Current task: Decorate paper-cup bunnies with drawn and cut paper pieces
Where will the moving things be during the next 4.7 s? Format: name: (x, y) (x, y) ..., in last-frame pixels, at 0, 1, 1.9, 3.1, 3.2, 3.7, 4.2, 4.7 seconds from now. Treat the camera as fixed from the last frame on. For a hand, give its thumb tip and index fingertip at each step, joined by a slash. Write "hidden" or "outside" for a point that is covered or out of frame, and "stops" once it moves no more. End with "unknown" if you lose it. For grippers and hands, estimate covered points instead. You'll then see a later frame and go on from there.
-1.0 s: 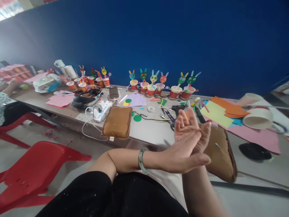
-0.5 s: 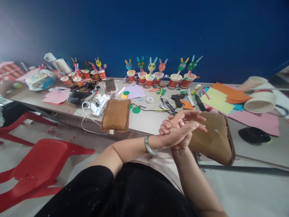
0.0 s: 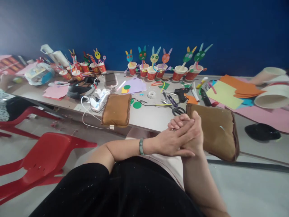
green paper circle: (137, 105) (138, 105) (161, 118) (156, 111) stops
left hand: (195, 157)/(198, 133) (136, 107)/(136, 105) (155, 117)/(158, 118) (145, 97)/(142, 101) (140, 90)/(135, 96) (130, 92)/(126, 88) stops
right hand: (189, 117)/(182, 121) (181, 135)/(182, 144) (173, 129)/(168, 136) (158, 108)/(159, 113) (158, 109)/(159, 113) (158, 113)/(158, 114) stops

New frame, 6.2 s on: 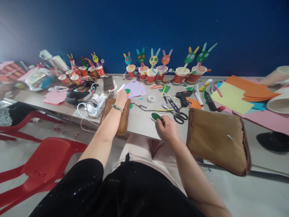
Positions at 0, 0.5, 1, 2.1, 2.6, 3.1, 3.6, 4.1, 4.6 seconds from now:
green paper circle: (156, 116) (156, 116) (157, 115) (159, 115) (161, 115) (158, 114) (156, 115) (157, 113) (158, 105)
small yellow paper rectangle: (124, 95) (124, 95) (127, 95) (128, 91) (128, 90) (129, 89) (131, 90) (131, 90) (133, 93)
left hand: (125, 95)/(125, 95) (126, 96)/(125, 95) (124, 95)/(124, 95) (124, 89)/(127, 90) (128, 89)/(127, 91) (130, 88)/(130, 89) (133, 89)/(131, 90) (134, 88)/(133, 91) (134, 94)/(135, 91)
right hand: (157, 119)/(158, 121) (157, 119)/(159, 122) (158, 119)/(159, 121) (159, 118)/(164, 122) (160, 118)/(164, 122) (160, 117)/(161, 121) (159, 117)/(161, 122) (160, 117)/(159, 120) (162, 107)/(162, 110)

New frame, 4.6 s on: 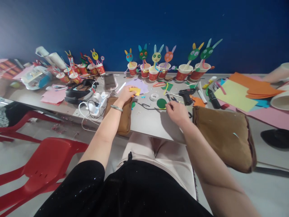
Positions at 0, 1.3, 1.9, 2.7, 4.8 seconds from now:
small yellow paper rectangle: (135, 91) (162, 117) (162, 114) stops
left hand: (136, 93)/(137, 89) (158, 128)/(161, 121) (159, 134)/(161, 123) (123, 112)/(131, 101) (160, 119)/(160, 122)
right hand: (165, 105)/(165, 109) (166, 118)/(165, 117) (172, 118)/(171, 116) (168, 100)/(170, 100) (222, 105)/(225, 106)

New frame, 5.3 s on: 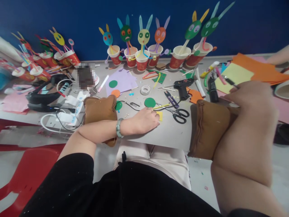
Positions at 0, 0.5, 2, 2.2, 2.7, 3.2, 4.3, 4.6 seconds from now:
small yellow paper rectangle: (158, 116) (159, 114) (153, 104) (153, 104) (153, 104) (155, 103) stops
black pen: hidden hidden (176, 91) (168, 94) (164, 101) (167, 98) (165, 102) (167, 96)
small red cap: hidden hidden (169, 101) (163, 103) (160, 106) (162, 104) (162, 114) (163, 113)
left hand: (158, 123)/(153, 121) (160, 131)/(155, 117) (162, 144)/(165, 122) (162, 144)/(166, 124) (155, 134)/(152, 113) (150, 110)/(147, 110) (149, 108)/(146, 106) (148, 109)/(147, 106)

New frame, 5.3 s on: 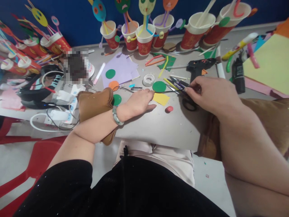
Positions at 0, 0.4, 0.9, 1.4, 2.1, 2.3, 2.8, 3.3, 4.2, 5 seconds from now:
black-handled scissors: (186, 100) (186, 100) (185, 103) (202, 121) (165, 128) (164, 129) (163, 129) (161, 127) (160, 127) (160, 129)
black pen: (180, 83) (190, 88) stops
left hand: (152, 104)/(150, 100) (151, 104)/(150, 101) (154, 105)/(151, 100) (149, 96)/(151, 99) stops
right hand: (187, 89)/(189, 88) (187, 96)/(192, 95) (192, 105)/(194, 97) (213, 128)/(205, 113) (174, 129)/(172, 123) (172, 129)/(171, 124) (172, 130)/(171, 126) (170, 130)/(170, 125) (168, 131)/(168, 125) (166, 132)/(167, 127)

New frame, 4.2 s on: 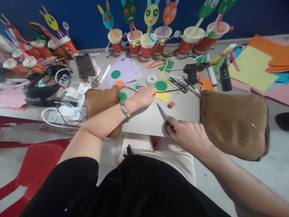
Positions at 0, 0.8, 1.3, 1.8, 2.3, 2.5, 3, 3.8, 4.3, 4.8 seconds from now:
black-handled scissors: (167, 119) (166, 121) (166, 121) (166, 120) (166, 120) (166, 121) (165, 120) (165, 122) (213, 102) (228, 90)
left hand: (152, 95)/(153, 98) (153, 94)/(153, 98) (153, 94)/(154, 98) (153, 95)/(154, 98) (153, 94)/(153, 98) (153, 94)/(154, 98) (153, 94)/(154, 97) (153, 94)/(153, 97) (159, 108)/(160, 107) (155, 106)/(156, 109)
right hand: (171, 125)/(170, 121) (170, 126)/(170, 123) (169, 127)/(170, 125) (169, 126)/(169, 124) (168, 126)/(168, 124) (168, 126)/(168, 124) (168, 125)/(168, 123) (168, 126)/(167, 123) (208, 107)/(213, 101) (226, 94)/(231, 91)

